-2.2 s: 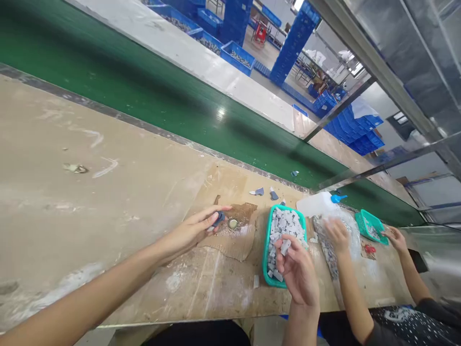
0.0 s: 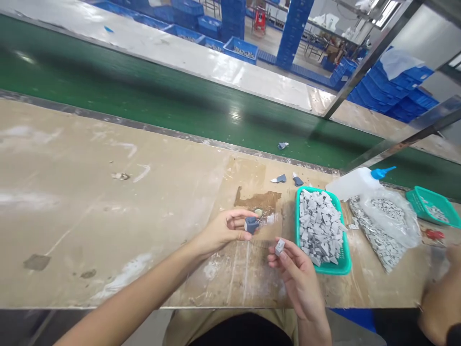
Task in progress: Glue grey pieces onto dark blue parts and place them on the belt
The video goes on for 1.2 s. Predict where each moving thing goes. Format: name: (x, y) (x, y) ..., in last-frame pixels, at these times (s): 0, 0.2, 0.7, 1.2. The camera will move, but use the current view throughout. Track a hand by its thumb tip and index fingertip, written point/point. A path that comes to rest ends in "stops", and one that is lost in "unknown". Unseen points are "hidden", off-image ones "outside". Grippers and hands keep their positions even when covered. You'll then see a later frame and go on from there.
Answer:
dark blue part: (251, 225) (250, 225) (251, 232) (252, 236)
small grey piece: (279, 246) (281, 242) (273, 236) (258, 235)
left hand: (256, 240)/(256, 219) (254, 242)/(255, 220) (254, 241)/(258, 232) (254, 241)/(258, 242)
right hand: (281, 251)/(276, 240) (281, 247)/(277, 234) (272, 242)/(269, 229) (269, 247)/(261, 229)

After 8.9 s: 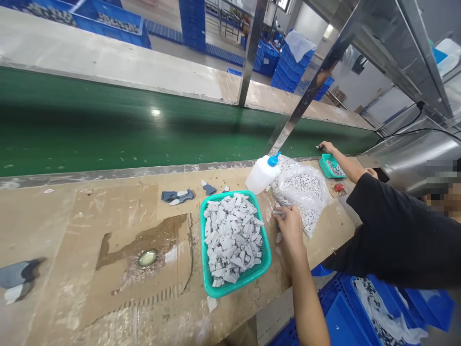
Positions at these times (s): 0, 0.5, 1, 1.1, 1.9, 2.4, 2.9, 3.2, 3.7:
dark blue part: (18, 276) (18, 276) outside outside outside outside outside outside outside
small grey piece: hidden (274, 227) (233, 279) (216, 287) outside outside outside outside outside
dark blue part: (279, 213) (280, 220) (282, 226) stops
right hand: (277, 214)/(274, 208) (279, 226)/(274, 223) (222, 295)/(226, 276) (212, 304)/(218, 280) outside outside outside outside outside

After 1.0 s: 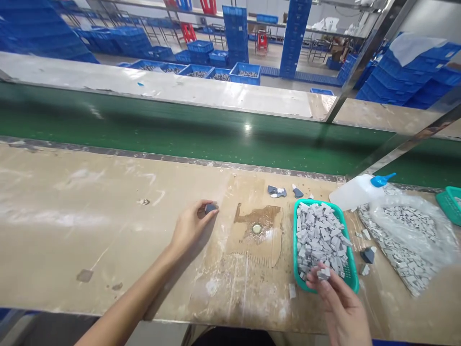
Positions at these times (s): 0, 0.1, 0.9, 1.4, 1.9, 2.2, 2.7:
dark blue part: (210, 208) (213, 211) (263, 303) (264, 306) (267, 311) (268, 300) (275, 292)
small grey piece: (323, 274) (309, 272) (273, 298) (271, 302) (272, 303) (271, 297) (282, 288)
left hand: (218, 210)/(215, 205) (221, 217)/(217, 208) (275, 315)/(268, 294) (282, 322)/(263, 301) (282, 326)/(264, 300) (279, 317)/(264, 291) (283, 293)/(283, 278)
right hand: (316, 280)/(314, 268) (308, 282)/(308, 267) (288, 317)/(278, 305) (290, 325)/(276, 311) (288, 329)/(277, 313) (287, 322)/(276, 312) (288, 303)/(284, 289)

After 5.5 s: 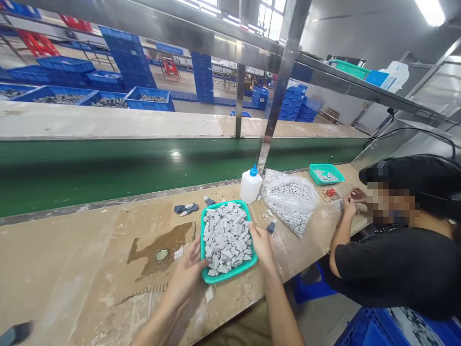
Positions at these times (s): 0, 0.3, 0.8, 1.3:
teal plastic basket: (228, 239) (256, 268) (332, 320) outside
left hand: (210, 259)/(206, 233) (232, 284)/(222, 254) (292, 340)/(313, 295) outside
right hand: (249, 222)/(252, 239) (275, 254)/(273, 273) unknown

